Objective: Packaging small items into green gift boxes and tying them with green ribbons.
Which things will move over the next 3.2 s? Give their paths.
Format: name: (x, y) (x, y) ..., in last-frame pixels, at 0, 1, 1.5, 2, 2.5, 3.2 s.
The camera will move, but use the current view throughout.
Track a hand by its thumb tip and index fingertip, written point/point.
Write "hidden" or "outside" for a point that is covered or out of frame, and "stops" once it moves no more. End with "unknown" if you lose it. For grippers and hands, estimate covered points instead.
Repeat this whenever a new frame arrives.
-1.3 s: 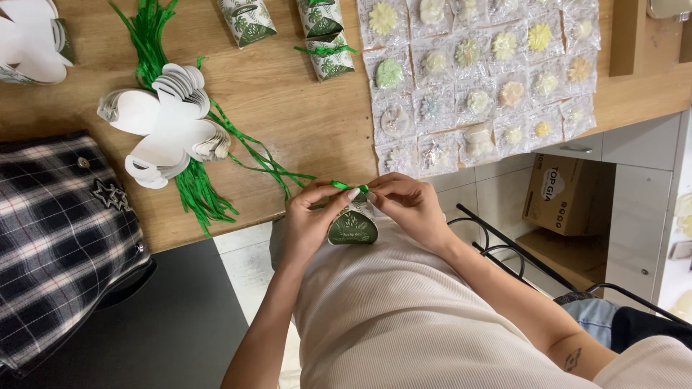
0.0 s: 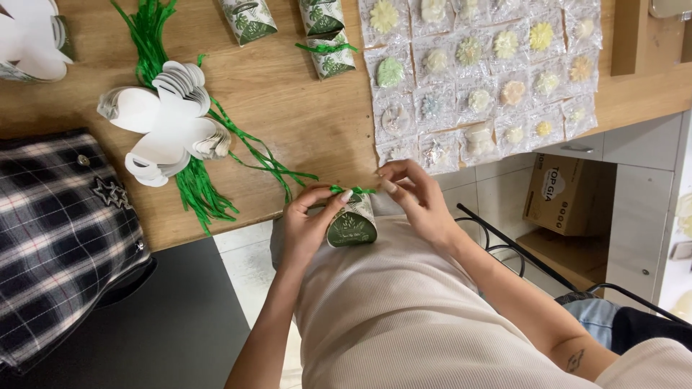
green patterned gift box with green ribbon: (351, 220) (351, 219) (352, 221) (354, 220) (353, 219) (351, 118)
left hand: (344, 197)/(342, 194) (326, 184)/(328, 193) (336, 180)/(331, 201) (339, 183)/(338, 193) (334, 189)/(328, 191) (307, 183)/(293, 172)
right hand: (384, 189)/(379, 185) (354, 180)/(371, 199) (352, 185)/(367, 198) (359, 186)/(371, 195) (364, 214)/(369, 167) (356, 140)/(359, 99)

